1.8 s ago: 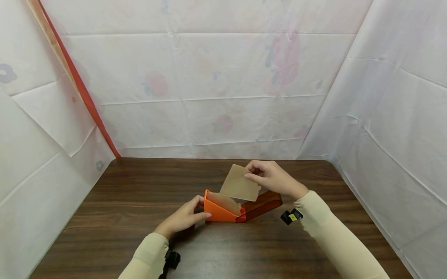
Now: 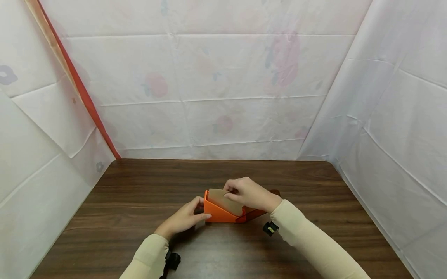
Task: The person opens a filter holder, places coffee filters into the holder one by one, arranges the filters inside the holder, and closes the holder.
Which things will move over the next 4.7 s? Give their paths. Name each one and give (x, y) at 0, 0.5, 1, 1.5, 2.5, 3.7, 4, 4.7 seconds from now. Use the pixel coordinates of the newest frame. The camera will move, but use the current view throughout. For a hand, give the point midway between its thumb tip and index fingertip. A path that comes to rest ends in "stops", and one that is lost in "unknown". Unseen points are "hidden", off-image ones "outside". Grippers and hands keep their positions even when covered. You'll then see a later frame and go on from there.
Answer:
right hand: (218, 198) (216, 202) (216, 205) (215, 206) (216, 200) (236, 195) (243, 192) (262, 192)

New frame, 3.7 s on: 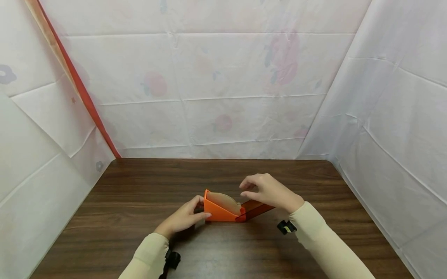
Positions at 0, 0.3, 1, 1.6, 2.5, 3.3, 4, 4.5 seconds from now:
right hand: (235, 194) (242, 191) (261, 191) (269, 196) (265, 198) (252, 195) (235, 193) (223, 193)

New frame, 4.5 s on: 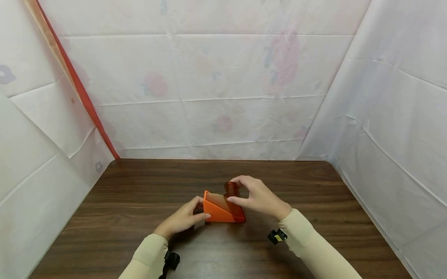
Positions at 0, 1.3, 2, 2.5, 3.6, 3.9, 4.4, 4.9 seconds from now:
right hand: (222, 194) (205, 198) (203, 199) (203, 199) (207, 198) (212, 198) (222, 201) (228, 203)

